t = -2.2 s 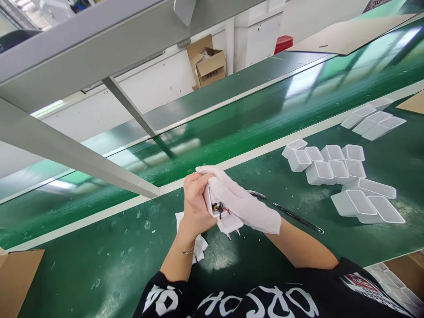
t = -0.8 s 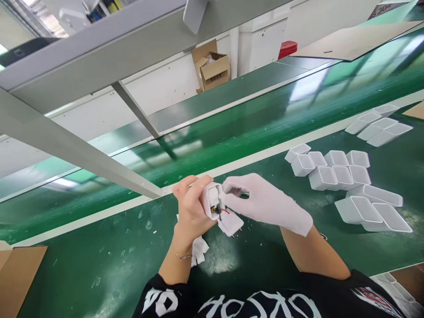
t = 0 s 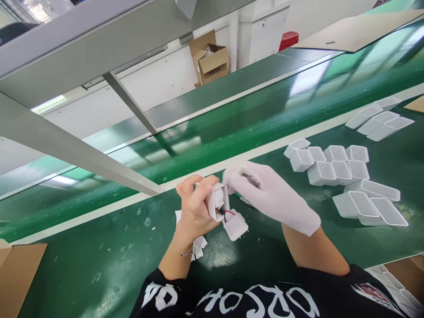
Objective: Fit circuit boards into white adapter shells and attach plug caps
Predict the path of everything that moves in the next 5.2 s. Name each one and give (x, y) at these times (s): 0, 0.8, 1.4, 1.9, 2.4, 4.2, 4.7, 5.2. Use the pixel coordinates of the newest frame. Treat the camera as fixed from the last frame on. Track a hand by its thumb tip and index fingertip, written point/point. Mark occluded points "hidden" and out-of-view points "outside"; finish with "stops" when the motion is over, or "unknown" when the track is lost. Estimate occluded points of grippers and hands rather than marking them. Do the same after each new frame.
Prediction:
white adapter with wired plug cap: (218, 202) (201, 188) (189, 185) (186, 184) hidden (199, 198) (204, 201) (208, 206)
left hand: (220, 195)/(215, 186) (218, 192)/(191, 168) (217, 190)/(176, 168) (201, 182)/(173, 173) unknown
right hand: (228, 183)/(232, 192) (224, 192)/(204, 176) (214, 200)/(199, 208) (213, 199)/(197, 198) (221, 204)/(205, 207) (238, 268)/(197, 185) unknown

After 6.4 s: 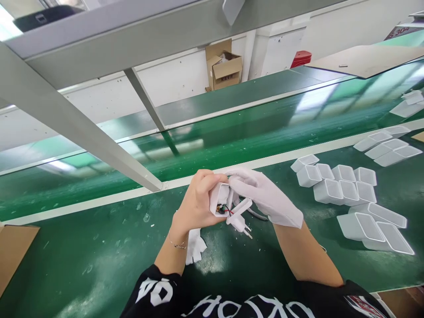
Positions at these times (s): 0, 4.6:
white adapter with wired plug cap: (222, 200) (98, 184)
left hand: (238, 207)/(226, 176) (237, 253)/(250, 256)

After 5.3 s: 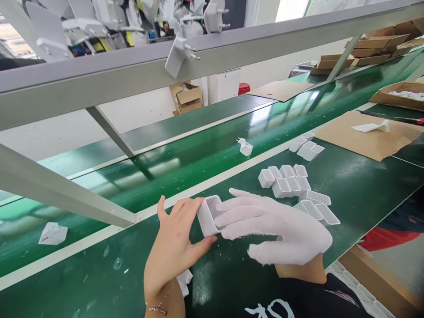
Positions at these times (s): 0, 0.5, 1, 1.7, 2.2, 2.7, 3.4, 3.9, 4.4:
empty white adapter shell: (210, 216) (213, 218) (208, 209) (199, 207) (198, 204) (199, 201) (197, 207) (193, 205) (191, 204)
left hand: (207, 230)/(208, 205) (205, 226)/(211, 205) (198, 219)/(209, 199) (190, 216)/(198, 202) (187, 212)/(196, 202) (201, 211)/(200, 199) (187, 206)/(187, 192) (182, 214)/(177, 192) (181, 217)/(171, 195)
right hand: (248, 250)/(227, 243) (232, 247)/(214, 240) (218, 252)/(190, 220) (214, 245)/(183, 210) (215, 242)/(185, 199) (212, 232)/(185, 197) (209, 280)/(177, 252) (216, 270)/(178, 221) unknown

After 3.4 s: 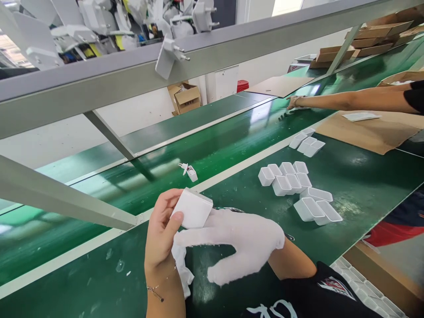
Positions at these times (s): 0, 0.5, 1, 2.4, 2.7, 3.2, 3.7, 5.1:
empty white adapter shell: (193, 209) (188, 208) (186, 206) (178, 212) (188, 214) (185, 209) (186, 208) (184, 213)
left hand: (182, 209)/(183, 194) (177, 218)/(172, 195) (176, 220)/(166, 199) (170, 223)/(170, 200) (183, 228)/(182, 202) (173, 208)/(179, 190) (179, 222)/(171, 193) (179, 213)/(172, 227)
right hand: (206, 284)/(173, 255) (213, 273)/(175, 224) unknown

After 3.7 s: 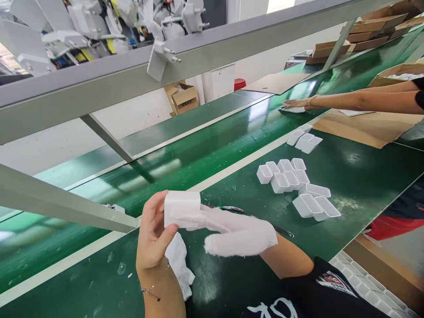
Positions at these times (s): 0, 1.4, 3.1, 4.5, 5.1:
empty white adapter shell: (182, 209) (181, 214) (190, 214) (210, 221) (191, 236)
left hand: (176, 223)/(167, 194) (176, 215)/(169, 228) (183, 223)/(185, 221) (200, 235)/(210, 210) (198, 251)/(202, 216)
right hand: (202, 257)/(166, 227) (198, 208)/(163, 205) (206, 224)/(175, 222) (205, 235)/(191, 229) (192, 283)/(175, 261)

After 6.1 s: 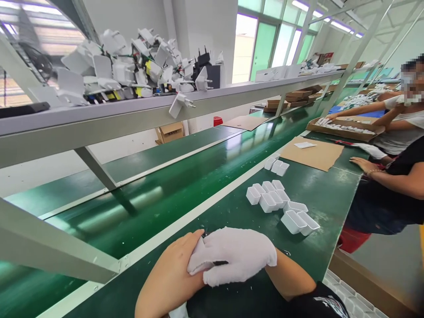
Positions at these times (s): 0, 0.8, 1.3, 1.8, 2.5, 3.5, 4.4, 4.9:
empty white adapter shell: (198, 254) (234, 303) (229, 291) (223, 279) (215, 279) (211, 279) (215, 278) (218, 279)
left hand: (207, 266)/(207, 231) outside/(240, 262) outside/(232, 260) unknown
right hand: (203, 288)/(187, 274) outside outside outside/(218, 317) outside/(218, 314) outside/(220, 310) outside/(222, 311) outside/(225, 311)

